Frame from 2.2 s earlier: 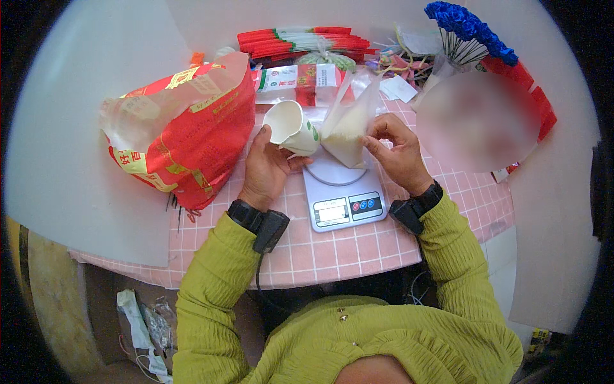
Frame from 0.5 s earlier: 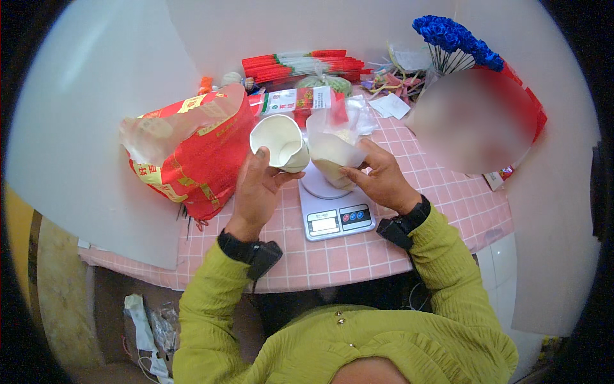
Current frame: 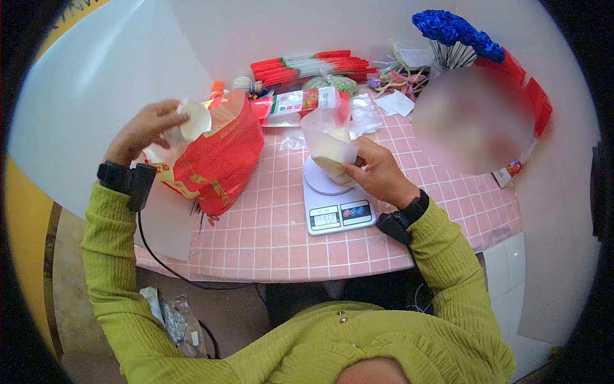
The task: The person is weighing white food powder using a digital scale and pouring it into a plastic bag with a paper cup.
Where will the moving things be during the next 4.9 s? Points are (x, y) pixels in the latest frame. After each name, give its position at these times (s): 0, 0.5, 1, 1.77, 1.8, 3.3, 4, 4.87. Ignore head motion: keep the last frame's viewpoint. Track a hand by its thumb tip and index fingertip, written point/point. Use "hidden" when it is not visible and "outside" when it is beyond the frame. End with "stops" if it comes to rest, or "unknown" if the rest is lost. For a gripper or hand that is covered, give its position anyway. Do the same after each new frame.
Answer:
white paper cup with green leaf print: (190, 121) hidden hidden (227, 80) (237, 80) (307, 82) (256, 105) (277, 140)
left hand: (188, 109)/(190, 108) (229, 117)/(238, 121) (208, 118)/(218, 123) (187, 56)/(227, 68) (199, 55)/(236, 68) (309, 106)/(294, 51) (238, 117)/(246, 96) (258, 152)/(264, 131)
right hand: (344, 168)/(343, 154) (343, 170)/(350, 160) (343, 171)/(349, 161) (344, 169)/(354, 161) (344, 169)/(354, 161) (342, 172)/(353, 160) (346, 155)/(358, 119) (350, 156)/(355, 122)

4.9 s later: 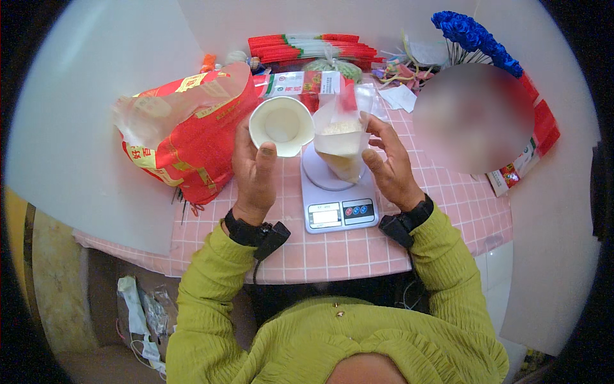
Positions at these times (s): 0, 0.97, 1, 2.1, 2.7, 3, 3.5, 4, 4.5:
white paper cup with green leaf print: (281, 126) hidden hidden (197, 52) (397, 67) (411, 80) (500, 119) (339, 72) (290, 139)
left hand: (259, 139)/(264, 114) (206, 121)/(197, 105) (203, 124)/(194, 108) (169, 36)/(201, 48) (319, 65)/(307, 63) (334, 94)/(304, 57) (332, 122)/(350, 50) (270, 63)/(277, 57) (248, 124)/(265, 117)
right hand: (362, 152)/(366, 113) (350, 162)/(364, 146) (350, 161)/(364, 146) (347, 163)/(357, 146) (354, 164)/(360, 158) (353, 165)/(360, 158) (354, 165)/(361, 157) (349, 163)/(360, 152) (358, 149)/(374, 126)

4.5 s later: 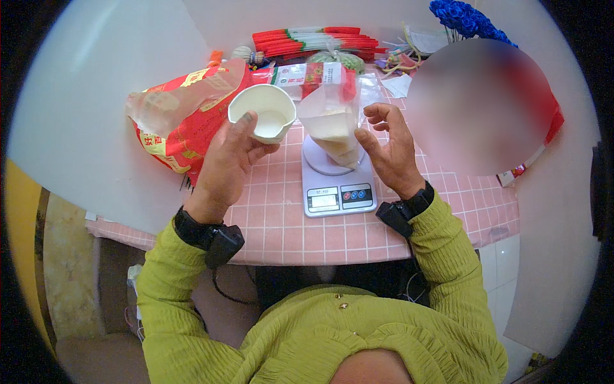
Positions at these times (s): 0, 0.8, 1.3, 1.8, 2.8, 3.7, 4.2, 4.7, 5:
white paper cup with green leaf print: (263, 112) (276, 134) (263, 133) (254, 139) (254, 139) (254, 139) (254, 139) (277, 150) (279, 158)
clear plastic bag of white powder: (331, 125) (336, 125) (342, 122) (355, 127) (334, 160) (329, 119) (356, 102) (353, 110) (344, 117)
left hand: (245, 110)/(263, 105) (275, 130)/(283, 131) (283, 130)/(277, 121) (300, 151)/(280, 108) (346, 204)/(330, 145) (327, 114)/(316, 100) (291, 142)/(268, 108) (294, 165)/(289, 125) (295, 155)/(283, 116)
right hand: (353, 133)/(369, 111) (341, 153)/(363, 136) (352, 129)/(358, 132) (375, 129)/(372, 131) (366, 150)/(363, 158) (364, 143)/(343, 122) (381, 123)/(369, 106) (376, 129)/(366, 109) (368, 138)/(358, 116)

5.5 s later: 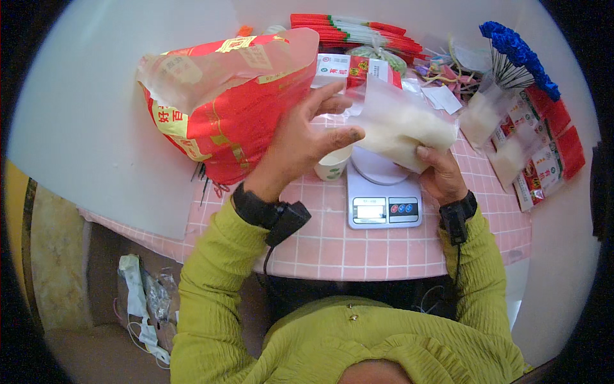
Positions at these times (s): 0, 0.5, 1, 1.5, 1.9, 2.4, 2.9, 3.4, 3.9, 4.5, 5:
left hand: (358, 130)/(340, 85) (372, 102)/(369, 101) (367, 109)/(363, 110) (366, 109)/(361, 114) (363, 112)/(359, 114) (362, 113)/(359, 112) (360, 114)/(357, 110) (357, 118)/(359, 109) (357, 120)/(360, 109) (356, 122)/(360, 108) (353, 124)/(354, 114)
right hand: (420, 149)/(410, 122) (424, 146)/(414, 118) (426, 147)/(417, 119) (428, 148)/(420, 120) (423, 151)/(422, 123) (423, 153)/(422, 123) (421, 154)/(427, 124) (422, 157)/(429, 128) (422, 160)/(434, 128) (422, 161)/(439, 123) (419, 163)/(434, 128)

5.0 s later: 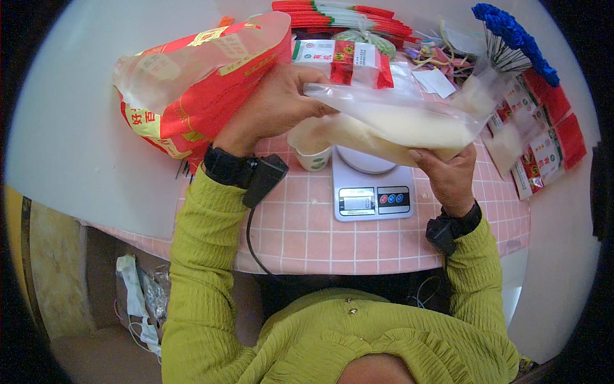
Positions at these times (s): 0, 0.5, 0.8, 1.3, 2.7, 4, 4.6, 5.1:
clear plastic bag of white powder: (389, 122) (386, 117) (384, 113) (398, 102) (386, 108) (383, 105) stops
left hand: (334, 112)/(335, 102) (337, 104)/(338, 99) (343, 96)/(339, 100) (375, 62)/(370, 66) (397, 76)/(394, 60) (296, 109)/(296, 80) (289, 105)/(295, 78) (374, 86)/(390, 56)
right hand: (408, 151)/(423, 113) (404, 143)/(410, 118) (408, 134)/(405, 113) (437, 114)/(404, 101) (385, 139)/(400, 98) (379, 154)/(395, 101) stops

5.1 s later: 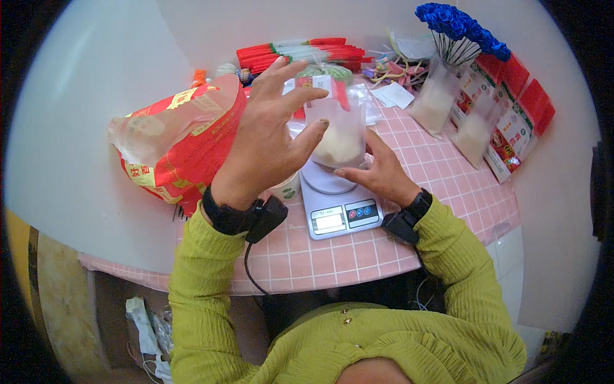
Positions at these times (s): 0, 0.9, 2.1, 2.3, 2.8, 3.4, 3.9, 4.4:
white paper cup with green leaf print: (286, 186) (286, 186) (246, 140) (252, 104) (290, 87) stops
left hand: (315, 119)/(323, 90) (281, 153)/(270, 103) (271, 169)/(265, 139) (277, 140)/(267, 106) (288, 124)/(282, 94) (284, 122)/(273, 87) (282, 123)/(276, 83) (296, 120)/(278, 86)
right hand: (340, 174)/(348, 125) (349, 157)/(355, 128) (342, 164)/(352, 128) stops

